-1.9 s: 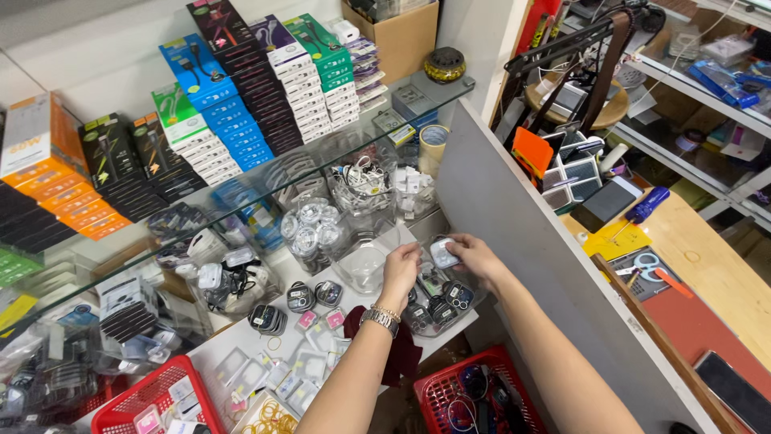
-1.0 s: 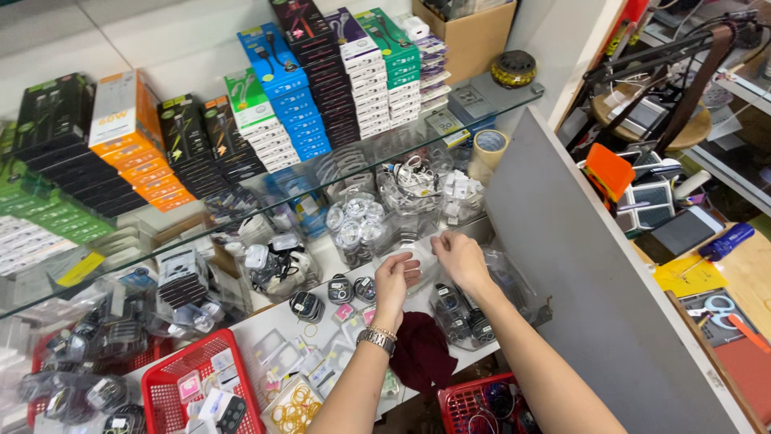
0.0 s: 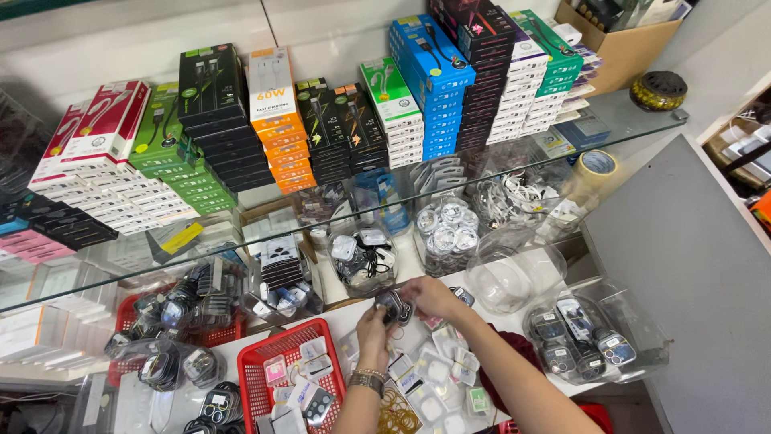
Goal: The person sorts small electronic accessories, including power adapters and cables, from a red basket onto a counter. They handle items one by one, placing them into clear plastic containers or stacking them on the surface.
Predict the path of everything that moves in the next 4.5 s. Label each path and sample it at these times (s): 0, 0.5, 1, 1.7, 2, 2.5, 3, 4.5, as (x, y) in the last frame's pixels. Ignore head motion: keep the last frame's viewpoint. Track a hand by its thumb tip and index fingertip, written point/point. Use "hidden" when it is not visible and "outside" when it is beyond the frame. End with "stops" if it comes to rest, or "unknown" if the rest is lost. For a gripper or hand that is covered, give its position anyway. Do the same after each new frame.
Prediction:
thick stack of black lens protector cases: (393, 306) (483, 276) (592, 304) (576, 310) (573, 312) (572, 314) (572, 314) hidden
stack of black lens protector cases with silver rings: hidden (407, 313) (407, 313) (407, 313) (407, 313) (407, 313) (395, 309) (567, 294)
left hand: (383, 305)/(388, 305) (480, 281)/(484, 267) (601, 290)/(619, 292) (608, 298)/(598, 294) (594, 300)/(591, 299) (461, 278)/(469, 274) (378, 300)/(374, 297) (571, 294)/(562, 286)
right hand: (410, 293)/(400, 292) (506, 282)/(500, 261) (638, 318)/(644, 304) (594, 351)/(588, 327) (591, 337)/(595, 328) (483, 280)/(483, 284) (413, 298)/(407, 293) (593, 291)/(578, 280)

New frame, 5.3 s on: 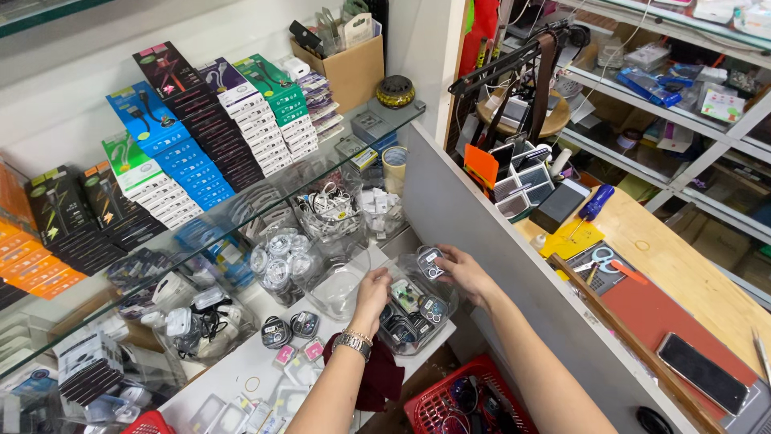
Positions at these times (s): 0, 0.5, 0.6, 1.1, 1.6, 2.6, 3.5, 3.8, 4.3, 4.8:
stack of black lens protector cases with silver rings: (430, 262) (400, 281) (397, 287) (393, 291) (389, 295) hidden hidden hidden hidden hidden
stack of black lens protector cases with white label: (276, 332) (276, 332) (276, 332) (274, 332) (273, 333) (400, 287) (379, 288) (379, 288) (379, 288) hidden
stack of iridescent lens protector cases: hidden hidden hidden hidden hidden (268, 329) (267, 331) (274, 334) (256, 309) (296, 298)
left hand: (388, 276)/(388, 270) (384, 278)/(386, 271) (381, 276)/(385, 270) (254, 309)/(254, 305) (264, 334)/(262, 331) (375, 278)/(374, 270) (253, 339)/(259, 336) (270, 338)/(268, 339) (236, 314)/(252, 306) (287, 301)/(298, 296)
right hand: (438, 259)/(436, 247) (403, 277)/(412, 265) (402, 284)/(410, 273) (324, 263)/(332, 275) (273, 324)/(278, 320) (404, 287)/(409, 271) (267, 321)/(267, 310) (277, 328)/(276, 311) (259, 300)/(256, 283) (276, 322)/(284, 296)

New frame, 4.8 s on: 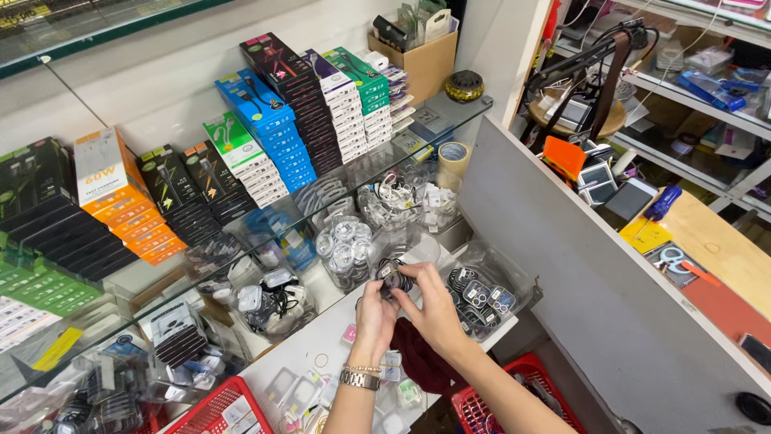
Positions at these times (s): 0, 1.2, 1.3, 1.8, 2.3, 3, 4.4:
stack of iridescent lens protector cases: (393, 276) (409, 306) (411, 309) (473, 262) (462, 275) (447, 290) (447, 290)
small stack of dark lens protector cases: (372, 304) (372, 304) (372, 304) (372, 304) (372, 304) (364, 309) (475, 263)
left hand: (379, 279)/(388, 275) (403, 299)/(414, 303) (404, 302)/(415, 307) (489, 278)/(453, 238) (363, 278)/(358, 272) (364, 308)/(364, 312) (470, 271)/(467, 262)
right hand: (395, 292)/(403, 268) (401, 335)/(398, 290) (401, 337)/(402, 294) (487, 258)/(488, 240) (447, 251)/(454, 255) (374, 310)/(373, 294) (483, 261)/(488, 246)

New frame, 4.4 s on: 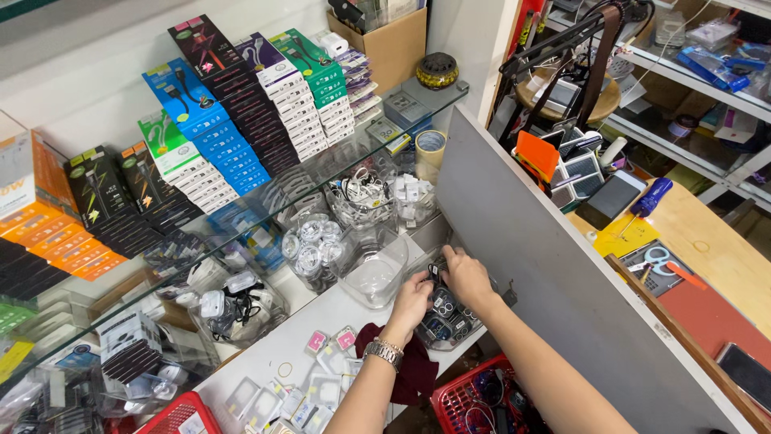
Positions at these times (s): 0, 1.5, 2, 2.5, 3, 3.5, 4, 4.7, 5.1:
small box of yellow rubber bands: hidden outside outside (260, 376) (270, 360) stops
small clear labelled packet: hidden hidden hidden hidden (279, 417) (283, 420) (299, 403) (272, 400) (271, 406)
left hand: (428, 286)/(427, 274) (223, 377)/(236, 362) (188, 420)/(204, 403) (197, 425)/(206, 410) (255, 423)/(246, 395) (236, 416)/(232, 406) (228, 430)/(217, 417) outside/(226, 433) (256, 409)/(246, 401)
right hand: (444, 274)/(449, 257) (274, 343)/(272, 339) outside/(289, 428) (284, 359)/(295, 353) (285, 353)/(297, 364) (289, 430)/(294, 398) (310, 412)/(313, 399) (286, 408)/(285, 402) (289, 399)/(289, 383)

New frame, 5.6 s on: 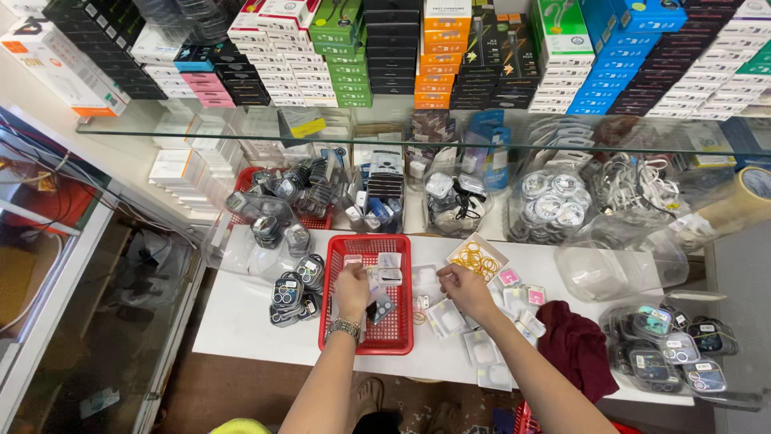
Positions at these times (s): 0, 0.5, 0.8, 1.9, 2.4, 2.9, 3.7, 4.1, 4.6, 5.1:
stack of white translucent plastic cases: hidden hidden hidden hidden (449, 322) (449, 322) (445, 319) (457, 319) (467, 305) (491, 295)
left hand: (363, 272)/(361, 266) (352, 263)/(356, 255) (349, 262)/(354, 256) (355, 261)/(362, 257) (438, 287)/(445, 285) (469, 295)/(470, 293) (479, 343)/(472, 336) (469, 324)/(464, 316) (467, 304)/(472, 301) (472, 284)/(481, 288)
right hand: (444, 281)/(440, 276) (368, 304)/(361, 285) (391, 293)/(385, 283) (342, 325)/(367, 307) (509, 308)/(516, 304) (535, 341)/(548, 325) (484, 353)/(492, 351) (510, 386)/(514, 358) (534, 347)/(541, 334) (507, 312)/(515, 299)

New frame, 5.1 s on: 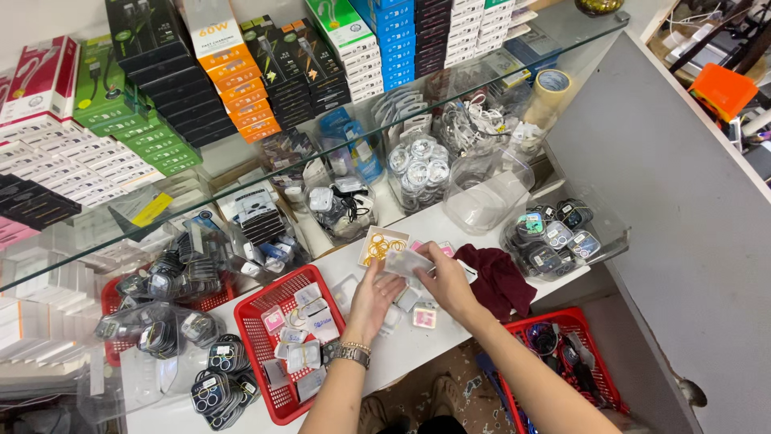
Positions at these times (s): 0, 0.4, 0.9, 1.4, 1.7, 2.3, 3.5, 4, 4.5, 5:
stack of white translucent plastic cases: (404, 265) (399, 268) (388, 308) (390, 297) (386, 289) (391, 265) (385, 253) (385, 255) (388, 258) (397, 249)
bunch of white translucent plastic cases: hidden hidden (429, 270) (429, 270) (430, 268) (425, 249) (431, 235) (427, 225) (400, 278) (405, 251)
left hand: (379, 266)/(390, 265) (392, 267)/(392, 241) (384, 281)/(379, 275) (390, 306)/(377, 294) (392, 279)/(396, 274) (394, 262)/(394, 243) (384, 260)/(386, 250) (370, 260)/(384, 256) (370, 251)/(371, 243) (377, 250)/(381, 242)
right hand: (416, 275)/(417, 260) (418, 293)/(411, 271) (443, 270)/(451, 253) (440, 278)/(445, 263) (430, 286)/(441, 257) (422, 254)/(420, 247) (435, 241)/(432, 228) (437, 227)/(436, 214) (422, 291)/(410, 280) (407, 260)/(406, 244)

